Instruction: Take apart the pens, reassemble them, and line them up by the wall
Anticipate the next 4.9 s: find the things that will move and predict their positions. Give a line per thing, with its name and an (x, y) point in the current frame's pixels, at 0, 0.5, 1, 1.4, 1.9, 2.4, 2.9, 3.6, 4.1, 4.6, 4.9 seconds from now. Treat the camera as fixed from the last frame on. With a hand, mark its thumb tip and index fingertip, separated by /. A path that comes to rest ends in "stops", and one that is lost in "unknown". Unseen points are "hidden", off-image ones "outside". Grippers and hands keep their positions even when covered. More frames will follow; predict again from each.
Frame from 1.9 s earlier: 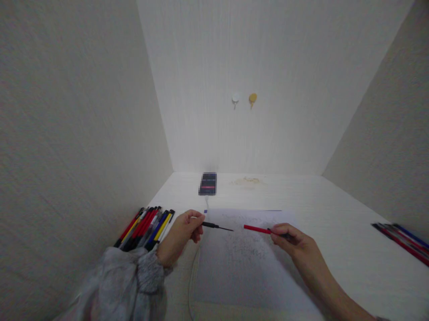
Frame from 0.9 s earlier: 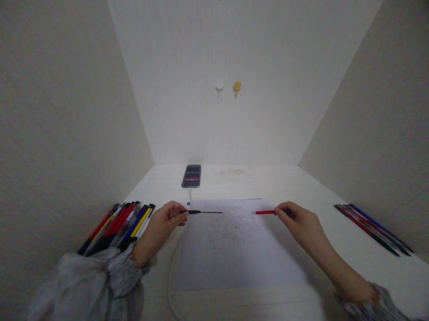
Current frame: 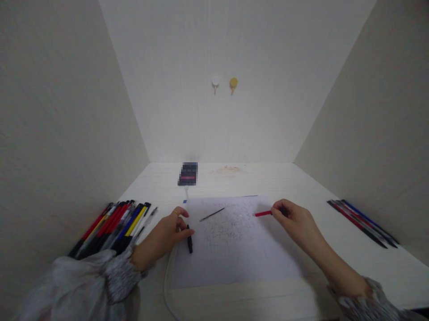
red pen barrel: (269, 213) (261, 218) (258, 221) (258, 221) (258, 221) (258, 221) (258, 221) (258, 221) (254, 218) (250, 216) (259, 222)
black pen grip tip: (190, 242) (189, 240) (189, 235) (191, 232) (192, 237) (192, 237) (196, 232) stops
thin ink refill: (212, 214) (212, 214) (207, 215) (215, 221) (212, 246) (217, 254) (221, 230) (233, 232) stops
small metal pen spring: (203, 218) (203, 218) (203, 217) (209, 220) (201, 235) hidden hidden (215, 231) (218, 233) stops
left hand: (193, 230)/(189, 219) (197, 245)/(192, 236) (194, 235)/(192, 231) (195, 236)/(194, 232) (198, 233)/(202, 235) (192, 217)/(187, 226) (199, 230)/(193, 237) (199, 235)/(196, 235) (197, 241)/(202, 232) stops
right hand: (275, 209)/(274, 213) (267, 220)/(270, 223) (215, 220)/(211, 219) (221, 223)/(220, 226) (217, 250)/(212, 250) (219, 253)/(216, 252) (215, 227)/(217, 229) (220, 233)/(221, 233) (244, 213)/(246, 215) (248, 221)/(249, 221) (261, 215)/(265, 219)

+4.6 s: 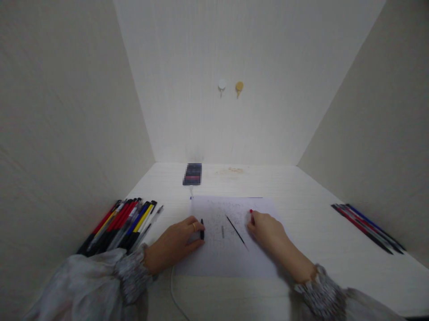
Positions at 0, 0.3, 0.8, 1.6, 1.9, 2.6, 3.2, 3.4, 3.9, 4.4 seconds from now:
red pen barrel: (253, 217) (263, 223) (267, 221) (269, 225) stops
thin ink refill: (237, 232) (237, 232) (237, 232) (237, 232) (237, 232) (236, 229) (225, 224) (224, 226) (222, 223) (213, 228)
left hand: (201, 241)/(207, 231) (201, 241)/(207, 231) (202, 239)/(207, 231) (195, 217)/(193, 223) (196, 218)/(193, 224) (200, 223)/(197, 229) (201, 222)/(197, 229) (201, 223)/(197, 229) (204, 225)/(201, 229) (204, 219)/(202, 227)
right hand: (251, 222)/(253, 222) (264, 216)/(268, 220) (269, 221)/(277, 229) (309, 215)/(312, 227) (307, 216)/(312, 228) (243, 234)/(243, 231) (231, 232)/(227, 229) (226, 233)/(223, 234) (223, 230)/(222, 237) (213, 233)/(213, 239)

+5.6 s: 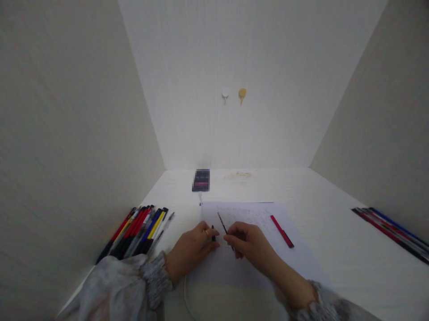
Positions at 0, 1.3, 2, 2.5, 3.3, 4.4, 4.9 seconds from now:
black pen grip tip: (213, 235) (202, 212) (209, 223) (215, 240) (209, 236) hidden (203, 235)
thin ink refill: (227, 233) (222, 239) (222, 236) (223, 241) (220, 234) hidden hidden
left hand: (217, 244)/(220, 235) (204, 213)/(206, 213) (213, 227)/(213, 224) (221, 249)/(223, 244) (217, 239)/(217, 240) stops
right hand: (226, 237)/(228, 241) (225, 246)/(226, 250) (225, 242)/(224, 247) (224, 241)/(226, 242) (264, 227)/(262, 226) (238, 233)/(235, 226) (229, 230)/(231, 233)

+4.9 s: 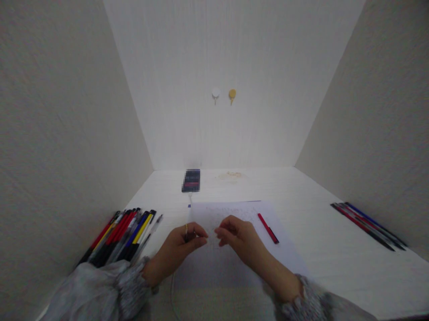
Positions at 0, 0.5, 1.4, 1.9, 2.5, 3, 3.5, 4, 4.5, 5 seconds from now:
red pen barrel: (268, 228) (256, 221) (218, 245) (217, 243) (222, 233) (219, 236) (220, 231) (216, 238) (215, 241) (215, 245)
black pen grip tip: (191, 236) (189, 234) hidden hidden (191, 232) (192, 233) (193, 234) (195, 241) (198, 240) (201, 243)
left hand: (206, 239)/(205, 239) (205, 235)/(203, 234) (207, 239)/(208, 236) (208, 242)/(209, 228) (199, 231)/(196, 234) (199, 235)/(198, 237) (193, 237)/(200, 227) (202, 245)/(202, 237) (203, 243)/(204, 243) (207, 246)/(212, 244)
right hand: (218, 229)/(220, 233) (255, 221)/(256, 224) (219, 246)/(216, 249) (217, 245)/(213, 247) (221, 236)/(218, 235) (220, 238)/(217, 239) (224, 232)/(221, 235) (222, 242)/(219, 243) (225, 244)/(218, 248) (224, 245)/(214, 246)

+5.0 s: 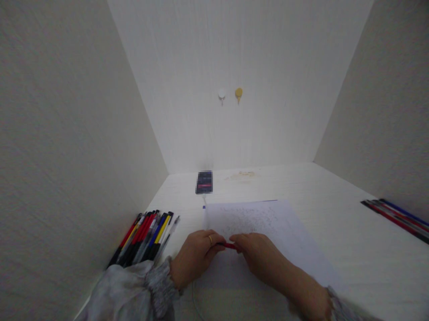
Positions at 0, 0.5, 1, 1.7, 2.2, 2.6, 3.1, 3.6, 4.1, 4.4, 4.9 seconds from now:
red pen barrel: (233, 246) (238, 235) (239, 236) (239, 235) (238, 238) (238, 240) (239, 235) (238, 235) (238, 242) (238, 234) (239, 230)
black pen grip tip: (219, 243) (213, 234) (214, 235) (211, 236) (211, 236) (212, 238) (213, 235) (211, 236) (212, 237) (210, 224) (211, 221)
left hand: (224, 247)/(229, 245) (219, 238)/(222, 230) (218, 239)/(221, 231) (219, 241)/(220, 221) (219, 240)/(219, 224) (220, 242)/(219, 226) (219, 238)/(222, 234) (218, 239)/(218, 220) (219, 240)/(219, 223) (217, 233)/(208, 207) (205, 216)/(205, 220)
right hand: (242, 246)/(232, 247) (245, 234)/(242, 235) (245, 240)/(243, 241) (245, 237)/(244, 238) (244, 243)/(244, 239) (244, 232)/(248, 251) (242, 238)/(243, 223) (247, 230)/(243, 234) (243, 232)/(246, 256) (246, 227)/(246, 249) (245, 236)/(243, 231)

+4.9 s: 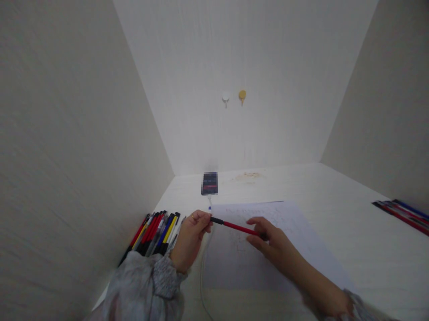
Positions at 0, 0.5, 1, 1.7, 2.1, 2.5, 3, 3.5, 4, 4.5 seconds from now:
red pen barrel: (243, 229) (245, 227) (246, 225) (248, 223) (252, 222) (246, 216) (249, 227) (272, 214) (318, 219) (318, 220)
black pen grip tip: (216, 220) (218, 222) (219, 221) (223, 224) (226, 230) (221, 222) (225, 232) (248, 230) (292, 238) (291, 237)
left hand: (210, 215)/(210, 220) (213, 219)/(212, 219) (214, 221)/(213, 220) (219, 227)/(216, 224) (222, 236)/(218, 235) (217, 227)/(214, 227) (220, 235)/(217, 236) (232, 255)/(235, 231) (230, 251)/(235, 243) (230, 259)/(235, 243)
right hand: (249, 235)/(247, 230) (256, 224)/(257, 239) (259, 221)/(260, 238) (261, 219)/(258, 216) (262, 216)/(260, 226) (259, 218)/(265, 212) (257, 218)/(262, 233) (283, 204)/(281, 206) (333, 203)/(320, 201) (333, 203)/(322, 204)

